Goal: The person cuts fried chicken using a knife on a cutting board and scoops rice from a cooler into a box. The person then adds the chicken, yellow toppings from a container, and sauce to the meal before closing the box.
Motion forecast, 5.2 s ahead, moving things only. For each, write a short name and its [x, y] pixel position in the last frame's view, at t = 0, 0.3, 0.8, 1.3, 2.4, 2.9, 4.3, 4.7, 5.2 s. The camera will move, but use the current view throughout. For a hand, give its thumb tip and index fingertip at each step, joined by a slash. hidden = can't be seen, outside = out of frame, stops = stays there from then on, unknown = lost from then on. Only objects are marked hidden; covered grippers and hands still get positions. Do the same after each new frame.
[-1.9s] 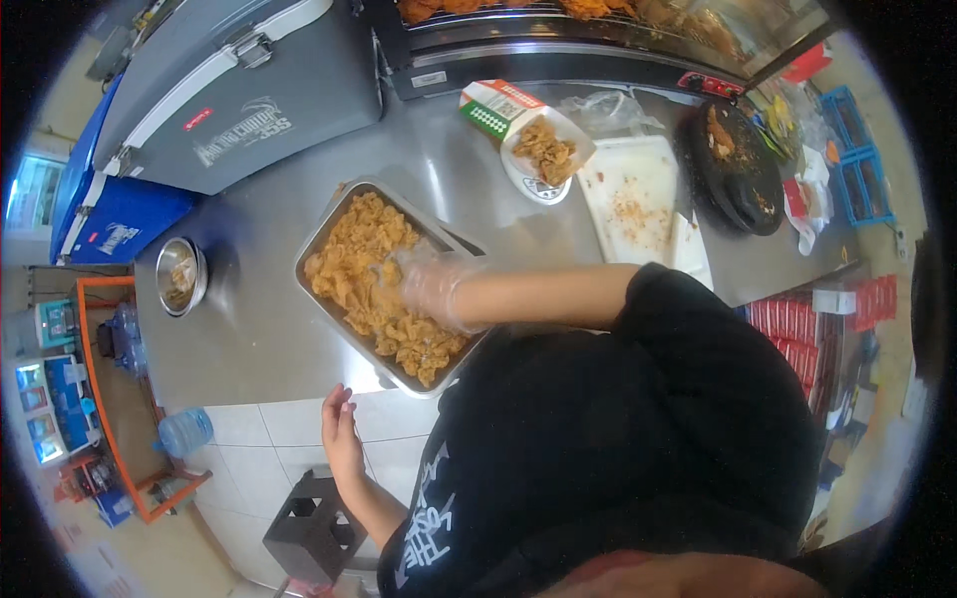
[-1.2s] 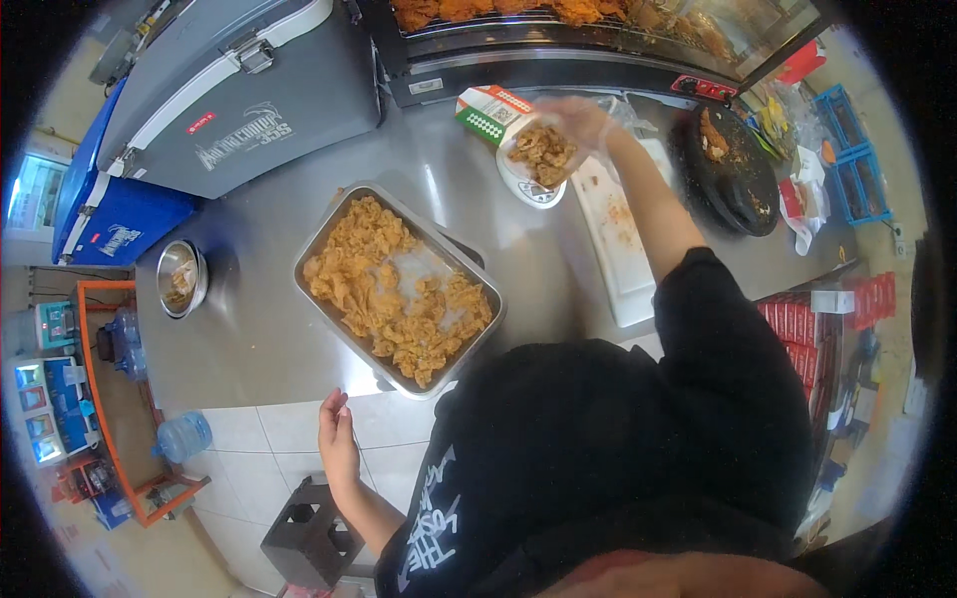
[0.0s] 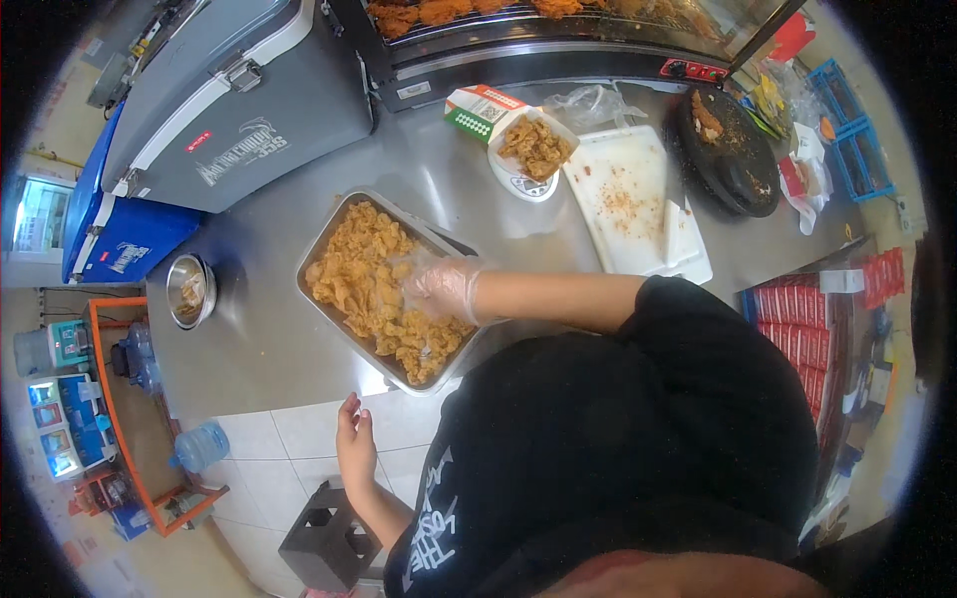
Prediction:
steel tray of fried chicken skin: [392, 290] [392, 290] [392, 290] [392, 290] outside outside outside stops
steel tray of popcorn chicken: hidden hidden hidden hidden [412, 281] [412, 281] [409, 263] [423, 267] outside
left hand: [364, 413]/[353, 395] [367, 422]/[357, 406] [384, 411]/[371, 394] [375, 418]/[363, 404] [368, 13]/[381, 8] outside [442, 330]/[449, 333] [448, 348]/[424, 346] [496, 80]/[430, 55]
right hand: [429, 307]/[412, 298] [483, 169]/[479, 154] [433, 308]/[414, 302] [458, 248]/[452, 243] [671, 5]/[655, 0] outside [479, 220]/[468, 193] [502, 255]/[495, 246] [687, 23]/[672, 25]

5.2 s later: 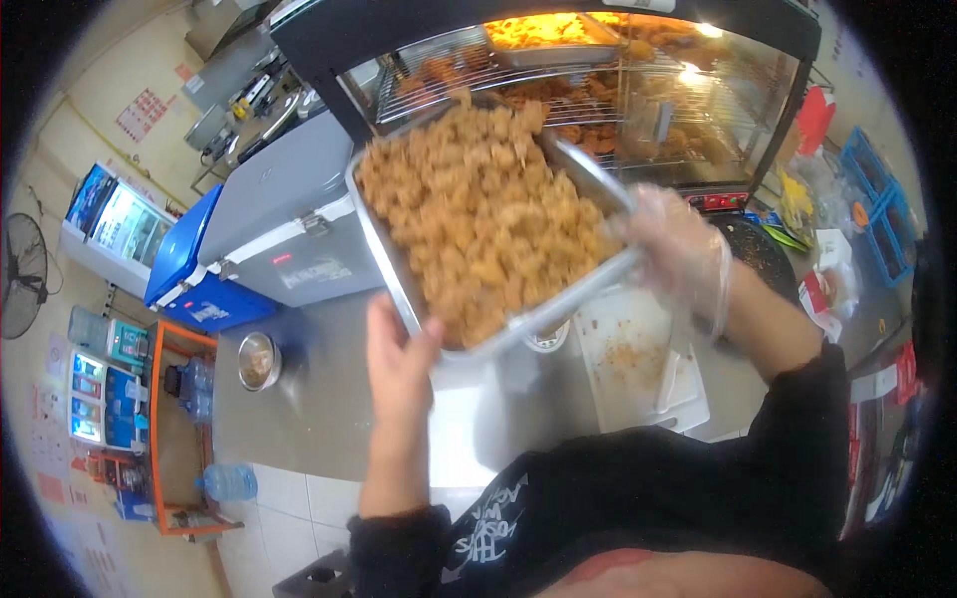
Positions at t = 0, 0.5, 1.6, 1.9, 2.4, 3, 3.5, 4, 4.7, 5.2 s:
steel tray of popcorn chicken: [486, 221] [440, 89] hidden hidden hidden hidden hidden hidden hidden [449, 53]
green, white and orange snack box: [533, 293] [533, 293] [838, 367] [868, 406] [887, 355] [884, 313] hidden hidden hidden hidden
red and white meal box: [827, 287] [827, 287] [827, 287] [830, 273] [861, 287] [882, 273] stops
navy and orange meal box with white interior: hidden hidden hidden hidden hidden hidden hidden hidden outside [704, 597]
left hand: [440, 314]/[411, 283] [415, 147]/[388, 128] [794, 344]/[786, 337] [816, 299]/[802, 298] [836, 313]/[833, 306] [852, 286]/[844, 281] [859, 438]/[854, 437] [771, 539]/[763, 538] outside outside
right hand: [608, 227]/[607, 222] [494, 66]/[490, 84] [844, 406]/[839, 411] [869, 439]/[866, 443] [895, 383]/[890, 388] [880, 338]/[878, 340] [876, 484]/[873, 484] outside outside outside

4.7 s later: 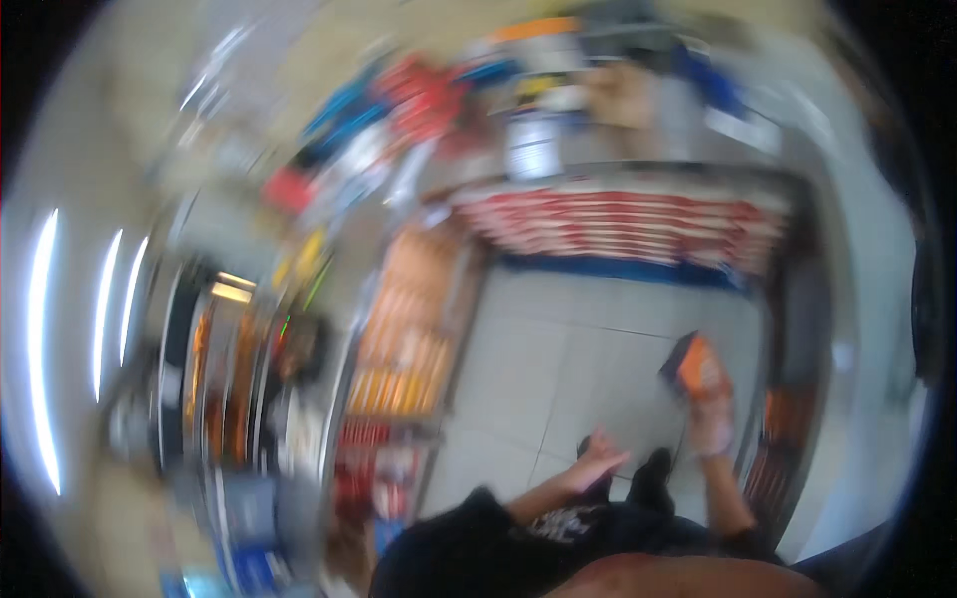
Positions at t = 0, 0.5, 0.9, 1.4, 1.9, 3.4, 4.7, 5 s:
navy and orange meal box with white interior: [692, 366] [419, 489] [313, 515] [311, 491] [311, 491] [311, 491] [338, 313] [350, 269]
printed order receipt: hidden [180, 385] [180, 385] [176, 387] [241, 547] [253, 535] [266, 431] [248, 350]
round white rice portion: hidden hidden hidden hidden hidden [273, 483] [351, 324] [351, 324]
left hand: [617, 444]/[606, 427] [388, 518]/[382, 514] [294, 550]/[301, 539] [264, 533]/[264, 537] [239, 545]/[238, 544] [254, 536]/[260, 536] [267, 428]/[270, 425] [246, 347]/[250, 344]
right hand: [699, 408]/[704, 390] [374, 491]/[364, 474] [249, 470]/[254, 464] [185, 385]/[183, 380] [231, 507]/[226, 503] [267, 497]/[263, 480] [348, 316]/[356, 311] [375, 280]/[378, 274]

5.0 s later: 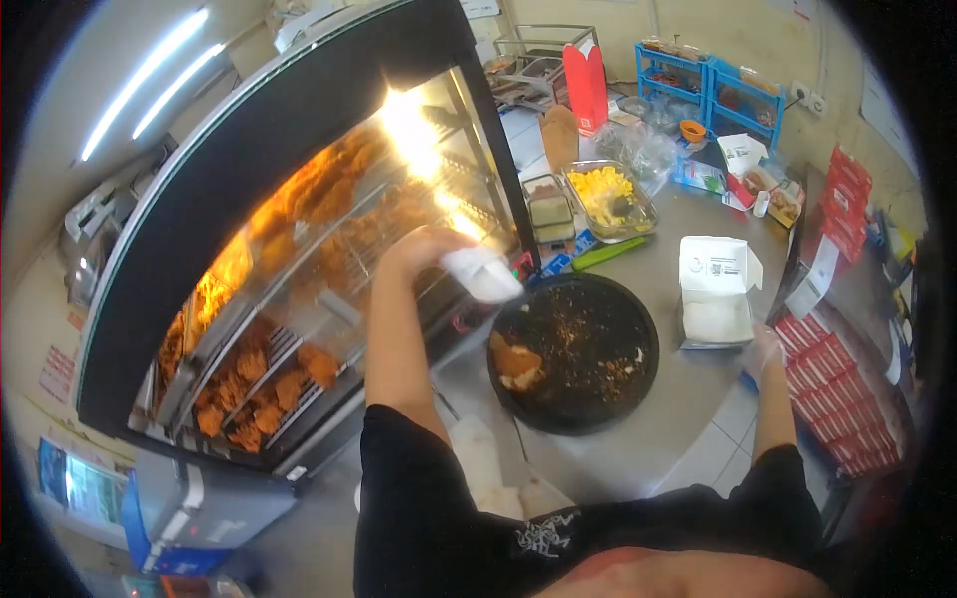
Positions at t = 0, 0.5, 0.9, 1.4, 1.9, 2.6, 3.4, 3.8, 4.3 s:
printed order receipt: [483, 275] [493, 265] [458, 325] outside outside [466, 419] [424, 455] [382, 424] [339, 567]
fried chicken fillet: hidden hidden hidden [457, 194] [483, 494] stops
white-handled knife: hidden [514, 456] [514, 456] [514, 456] [510, 428] [502, 496] [485, 520] [491, 445] [509, 442]
sliding glass warmer door: [381, 232] [283, 371] stops
left hand: [464, 258]/[477, 256] [501, 233]/[507, 243] [452, 308]/[467, 312] outside outside [479, 462]/[471, 436] [460, 481]/[449, 453] [393, 461]/[388, 434] [331, 575]/[334, 560]
right hand: [756, 332]/[753, 323] [615, 210]/[607, 194] [460, 164]/[441, 142] [456, 252]/[431, 250] [534, 481]/[534, 451] [531, 519]/[531, 515] [519, 534]/[519, 531] [532, 476]/[526, 465] [457, 507]/[458, 505]

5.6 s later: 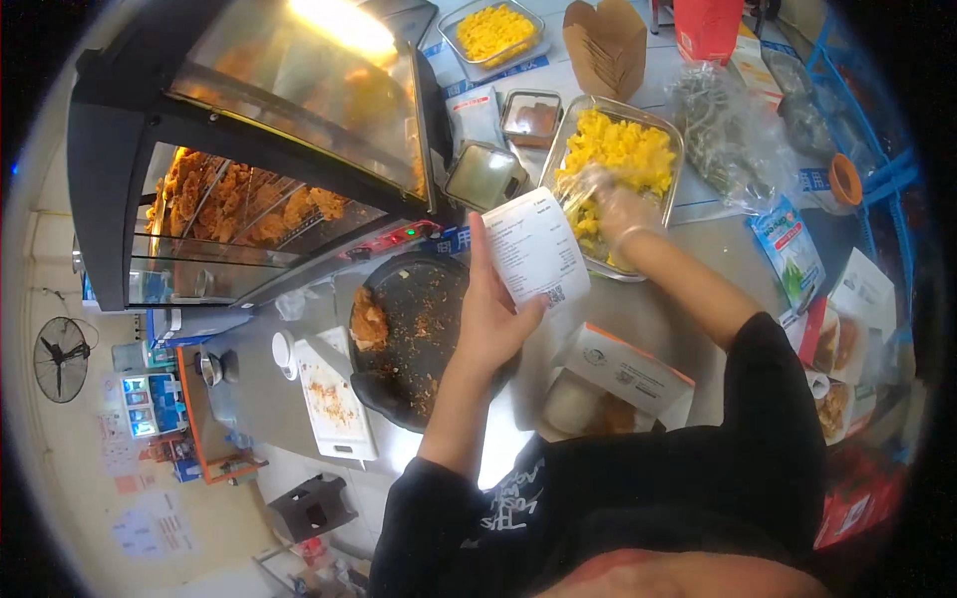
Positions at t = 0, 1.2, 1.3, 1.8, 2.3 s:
navy and orange meal box with white interior: [613, 392] [593, 387] [639, 370] [724, 313] [724, 313]
printed order receipt: [534, 251] [522, 395] [530, 388] [596, 323] [595, 319]
round white rice portion: [570, 407] [581, 404] [614, 384] [690, 331] [690, 331]
fried chicken fillet: [613, 416] [621, 408] [654, 387] [726, 340] [726, 340]
left hand: [543, 304]/[470, 218] [562, 411]/[545, 416] [579, 397]/[564, 404] [602, 352]/[509, 306] [593, 348]/[536, 289]
right hand: [610, 205]/[603, 189] [759, 166]/[761, 164] [727, 165]/[727, 152] [754, 177]/[745, 164] [763, 154]/[768, 149]

